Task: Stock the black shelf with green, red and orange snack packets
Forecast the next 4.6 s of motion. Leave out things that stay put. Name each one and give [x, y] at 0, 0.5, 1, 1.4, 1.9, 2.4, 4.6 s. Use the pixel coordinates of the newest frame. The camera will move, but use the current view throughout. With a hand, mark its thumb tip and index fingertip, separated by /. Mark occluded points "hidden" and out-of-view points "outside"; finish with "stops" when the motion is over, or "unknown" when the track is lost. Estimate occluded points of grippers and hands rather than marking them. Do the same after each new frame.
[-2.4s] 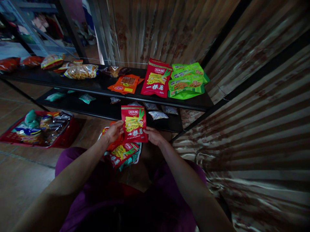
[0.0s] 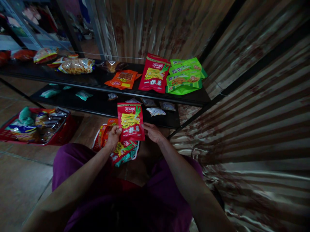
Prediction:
left hand: [123, 129]/[120, 130] [124, 130]/[121, 131] [124, 132]/[121, 134] [123, 131]/[121, 132] [137, 132]/[129, 122] [124, 129]/[126, 129] unknown
right hand: [141, 126]/[140, 125] [141, 125]/[142, 123] [140, 124]/[139, 122] [140, 124]/[139, 122] [138, 126]/[134, 123] [144, 120]/[143, 121] [139, 125]/[137, 126]

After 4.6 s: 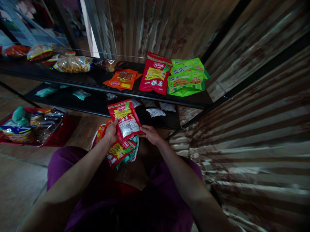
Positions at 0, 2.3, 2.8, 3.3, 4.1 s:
red snack packet: [125, 120] [129, 123] [128, 122] [131, 123] [157, 74]
right hand: [139, 128]/[137, 128] [130, 141]/[131, 124] [139, 129]/[136, 129] [136, 141]/[134, 134] [162, 86]/[163, 83]

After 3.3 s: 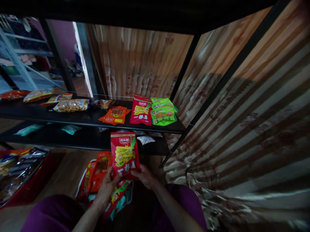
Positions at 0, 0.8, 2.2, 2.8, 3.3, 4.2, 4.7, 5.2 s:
red snack packet: [125, 155] [142, 113] [141, 110] [141, 110] [142, 111] stops
left hand: [122, 172]/[120, 166] [138, 123]/[132, 114] [140, 118]/[135, 111] [141, 120]/[137, 112] [139, 121]/[137, 115] stops
right hand: [132, 174]/[129, 166] [147, 121]/[147, 118] [146, 115]/[147, 109] [145, 117]/[148, 111] [144, 123]/[146, 116] [147, 105]/[152, 101] unknown

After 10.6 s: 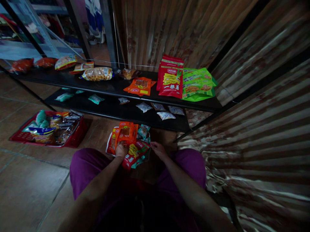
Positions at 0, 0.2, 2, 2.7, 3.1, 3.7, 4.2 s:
red snack packet: [134, 153] [135, 154] [141, 142] [150, 147] [150, 145] stops
left hand: [126, 146]/[126, 144] [134, 155]/[132, 149] [137, 145]/[138, 140] [146, 148]/[145, 144] [144, 138]/[144, 139] [143, 134]/[142, 135] [144, 138]/[144, 140]

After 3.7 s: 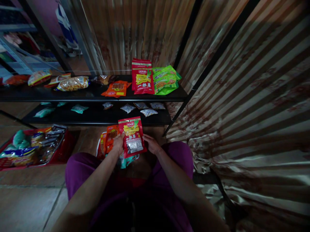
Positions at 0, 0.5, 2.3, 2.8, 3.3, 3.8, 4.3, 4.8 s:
red snack packet: [132, 137] [133, 138] [131, 125] [143, 125] [139, 117] [133, 111] [131, 111] [133, 115]
left hand: [125, 131]/[125, 132] [127, 135]/[127, 136] [132, 133]/[134, 134] [144, 138]/[146, 134] [125, 125]/[127, 124] [125, 125]/[122, 125] [124, 126]/[121, 127] [122, 116]/[123, 115]
right hand: [142, 137]/[141, 134] [143, 138]/[142, 136] [137, 143]/[138, 132] [142, 139]/[141, 134] [142, 127]/[141, 124] [138, 119]/[137, 115] [140, 123]/[140, 117] [144, 127]/[144, 120]

